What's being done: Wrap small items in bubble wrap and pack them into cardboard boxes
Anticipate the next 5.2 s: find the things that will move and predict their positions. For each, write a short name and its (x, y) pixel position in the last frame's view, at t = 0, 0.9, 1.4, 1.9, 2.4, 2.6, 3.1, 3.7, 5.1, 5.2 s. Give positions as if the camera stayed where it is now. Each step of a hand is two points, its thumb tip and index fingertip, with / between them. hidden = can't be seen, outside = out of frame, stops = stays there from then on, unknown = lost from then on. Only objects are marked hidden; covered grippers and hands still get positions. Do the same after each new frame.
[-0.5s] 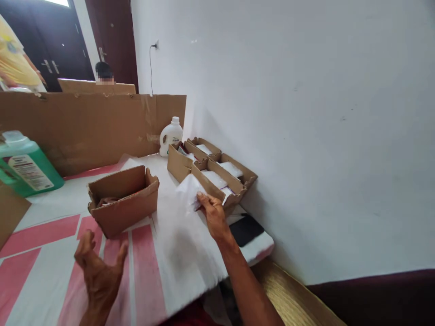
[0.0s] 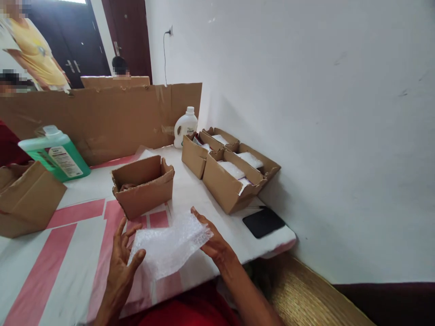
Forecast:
bubble wrap sheet: (169, 246) (150, 259) (152, 262) (151, 261) (160, 261) (164, 265) (162, 256) (161, 246) (157, 238) (157, 239)
left hand: (142, 247)/(124, 220) (128, 245)/(113, 240) (149, 260)/(150, 238) (139, 272)/(129, 245) (155, 307)/(155, 276) (138, 305)/(148, 279) (134, 278)/(136, 274) (137, 252)/(133, 252) (138, 262)/(145, 253) (140, 260)/(147, 254)
right hand: (192, 208)/(189, 222) (176, 228)/(175, 239) (134, 264)/(137, 232) (160, 238)/(165, 215) (184, 300)/(178, 249) (202, 279)/(184, 262) (195, 252)/(192, 259) (188, 238)/(189, 248) (173, 253)/(173, 224) (169, 258)/(170, 226)

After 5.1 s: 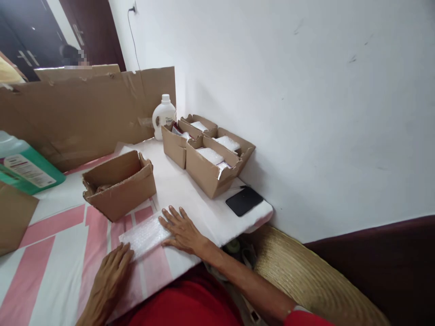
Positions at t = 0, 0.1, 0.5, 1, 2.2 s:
bubble wrap sheet: (145, 235) (144, 236) (168, 236) (171, 232) (171, 225)
left hand: (124, 264)/(132, 253) (126, 262)/(133, 254) (159, 264)/(156, 240) (161, 238)/(157, 225) (170, 245)/(177, 230)
right hand: (161, 247)/(159, 219) (157, 253)/(156, 222) (165, 256)/(170, 262) (179, 230)/(181, 231) (181, 246)/(178, 224)

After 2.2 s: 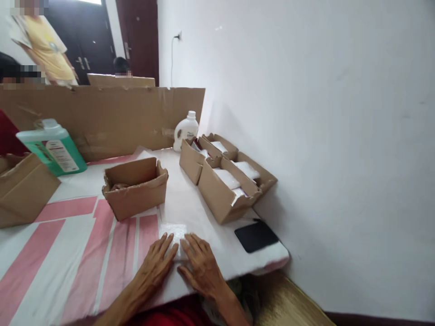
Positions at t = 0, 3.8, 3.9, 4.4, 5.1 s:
cardboard box of red packets: (136, 188) (185, 164) stops
bubble wrap sheet: (173, 239) (185, 159) stops
long bubble wrap sheet: hidden (154, 154) (154, 154) (143, 162) (132, 171)
left hand: (167, 260)/(177, 246) (169, 147)/(178, 150) (169, 148)/(176, 150) (157, 169)/(156, 165) (57, 189)/(45, 176)
right hand: (179, 265)/(180, 240) (180, 191)/(192, 178) (181, 192)/(192, 179) (166, 191)/(163, 182) (149, 179)/(147, 178)

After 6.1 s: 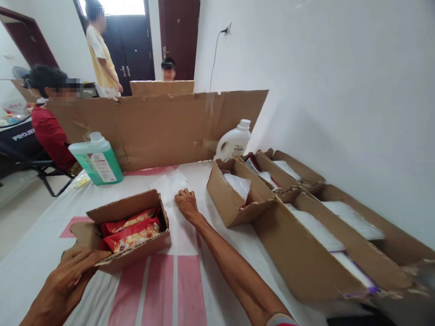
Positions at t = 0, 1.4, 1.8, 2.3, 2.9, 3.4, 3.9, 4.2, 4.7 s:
cardboard box of red packets: (126, 232) (140, 216) stops
long bubble wrap sheet: (174, 186) (257, 193) (215, 223) (185, 220) (174, 265) (194, 287) outside outside (182, 323)
left hand: (98, 269)/(108, 257) (226, 289)/(188, 227) (204, 247)/(206, 237) (177, 275)/(176, 283) (173, 289)/(169, 283) (173, 303)/(173, 293) outside outside (172, 321)/(176, 286)
right hand: (176, 199)/(174, 200) (277, 151)/(263, 158) unknown

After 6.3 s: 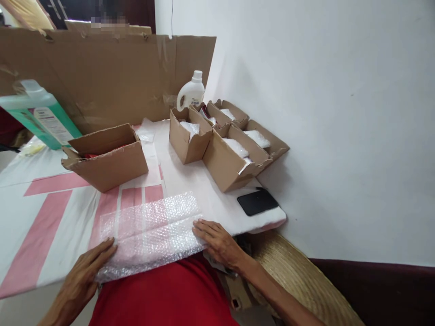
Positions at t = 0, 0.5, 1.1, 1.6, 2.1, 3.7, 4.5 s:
long bubble wrap sheet: (150, 235) (148, 219) (145, 217) (144, 219) (143, 212) (154, 220) (172, 204)
left hand: (94, 271)/(115, 250) (108, 238)/(105, 237) (105, 231)/(101, 225) (146, 242)/(150, 225) (107, 251)/(121, 241) (122, 255)/(129, 244) (173, 224)/(178, 209)
right hand: (203, 243)/(191, 231) (194, 209)/(195, 214) (193, 197)/(196, 194) (128, 257)/(134, 217) (180, 212)/(188, 192) (133, 254)/(138, 251) (188, 194)/(189, 193)

